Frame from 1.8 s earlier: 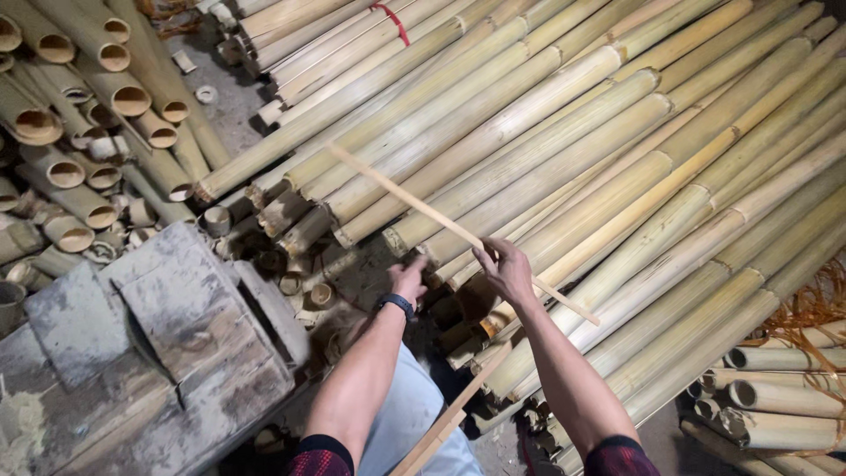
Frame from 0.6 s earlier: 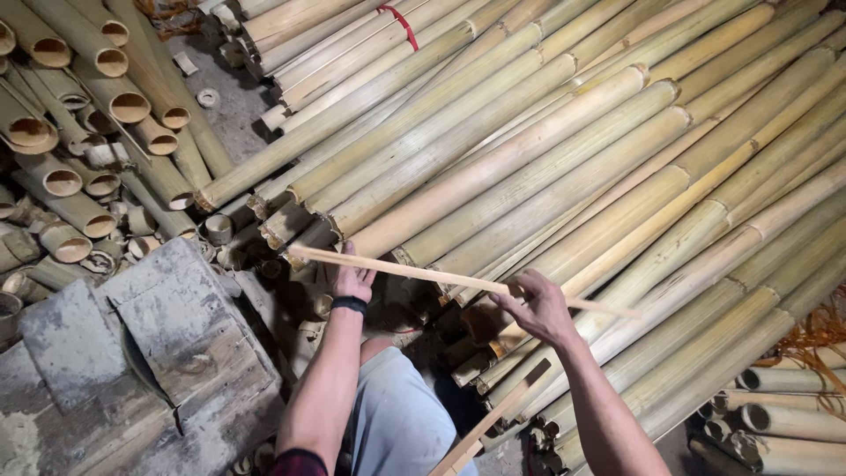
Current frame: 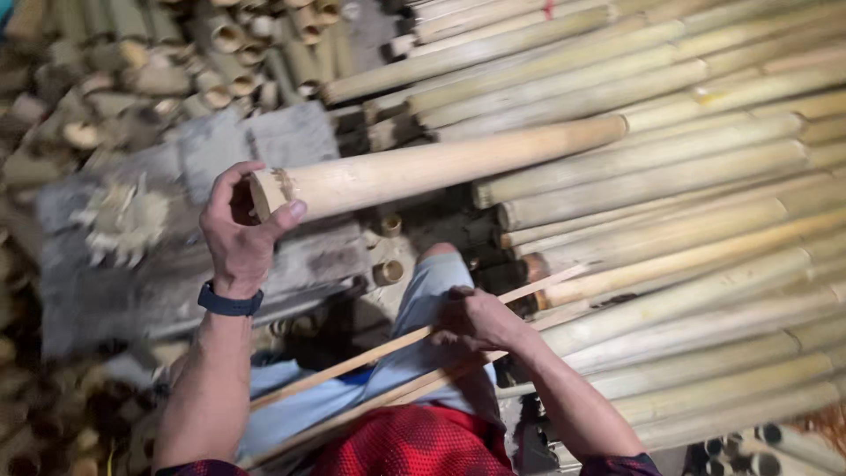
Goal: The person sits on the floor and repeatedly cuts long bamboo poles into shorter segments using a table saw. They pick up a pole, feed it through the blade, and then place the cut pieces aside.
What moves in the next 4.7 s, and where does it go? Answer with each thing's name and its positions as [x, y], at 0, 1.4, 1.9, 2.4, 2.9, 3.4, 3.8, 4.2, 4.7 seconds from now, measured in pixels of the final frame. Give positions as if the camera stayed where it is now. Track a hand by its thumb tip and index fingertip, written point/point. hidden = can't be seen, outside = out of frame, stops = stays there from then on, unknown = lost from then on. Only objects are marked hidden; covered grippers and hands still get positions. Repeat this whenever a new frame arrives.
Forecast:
long thick bamboo pole: [555, 138] [472, 182] [466, 180] [462, 177] [459, 175] [457, 171] [458, 173] [455, 172] [459, 218]
thin bamboo measuring strip: [420, 335] [395, 355] stops
left hand: [295, 208]/[263, 169] [375, 235]/[345, 196] [375, 233]/[349, 193] [374, 229]/[350, 188] [373, 229]/[347, 188] [371, 231]/[349, 190] [374, 231]/[345, 184] [322, 274]/[299, 227] [279, 380]/[271, 346]
right hand: [459, 323]/[457, 293] [478, 210]/[467, 172] [474, 210]/[463, 169] [463, 204]/[463, 163] [459, 205]/[457, 159] [458, 201]/[459, 157] [462, 205]/[460, 163] [484, 187]/[466, 139] [505, 217]/[474, 173]

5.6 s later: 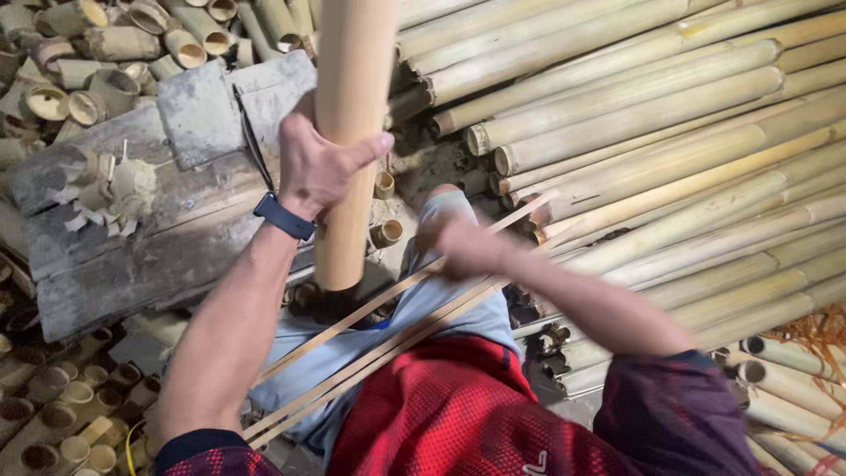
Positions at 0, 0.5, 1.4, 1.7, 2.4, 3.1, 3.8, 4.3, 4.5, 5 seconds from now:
long thick bamboo pole: [354, 86] [208, 73] [280, 219] [287, 229] [300, 230] [411, 142] [404, 128] [406, 122] stops
thin bamboo measuring strip: [410, 331] [409, 330] [317, 198] [339, 198] [346, 204] [410, 127] [395, 112] [397, 106] stops
left hand: [381, 139]/[364, 112] outside [185, 238]/[198, 206] [191, 250]/[205, 220] [208, 243]/[224, 226] [225, 212]/[209, 197] [220, 189]/[217, 186] [214, 164]/[212, 174] [223, 184]/[220, 188] [216, 180]/[215, 187]
right hand: [434, 247]/[418, 232] [422, 322]/[419, 314] [361, 200]/[359, 174] [358, 206]/[354, 182] [349, 233]/[331, 184] [431, 168]/[408, 126] [430, 156]/[408, 109] [420, 150]/[412, 101] stops

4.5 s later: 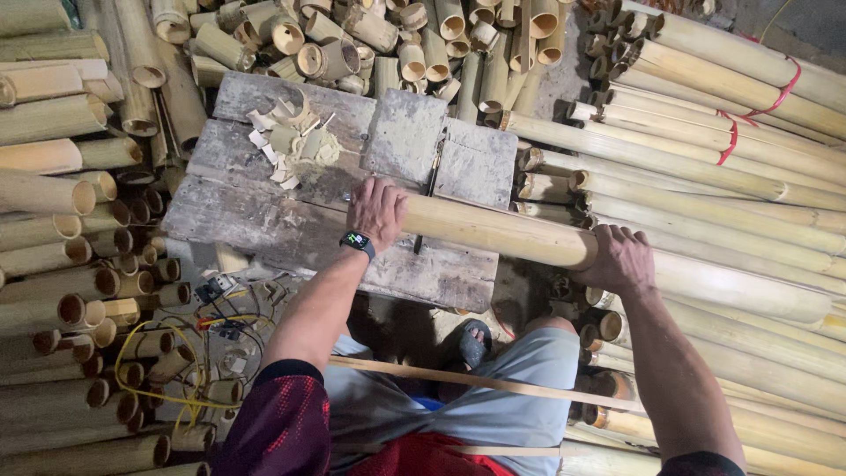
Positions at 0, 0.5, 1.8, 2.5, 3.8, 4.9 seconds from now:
long thick bamboo pole: [588, 249] [587, 246] [586, 294] [573, 216] hidden hidden
thin bamboo measuring strip: [478, 381] [478, 381] [478, 381] [478, 381] [478, 381] [521, 406]
thin bamboo measuring strip: [588, 231] [586, 228] hidden hidden [171, 266] [643, 319]
short bamboo tube: hidden hidden [361, 258] [341, 167] hidden hidden
left hand: [407, 195]/[399, 194] [405, 189]/[396, 191] [378, 289]/[381, 237] [372, 153]/[306, 103] [71, 209]/[12, 227] [475, 418]/[481, 405]
right hand: [570, 273]/[594, 229] [568, 272]/[595, 225] [563, 312]/[586, 272] [585, 281]/[603, 248] [232, 300]/[267, 266] [601, 300]/[616, 273]

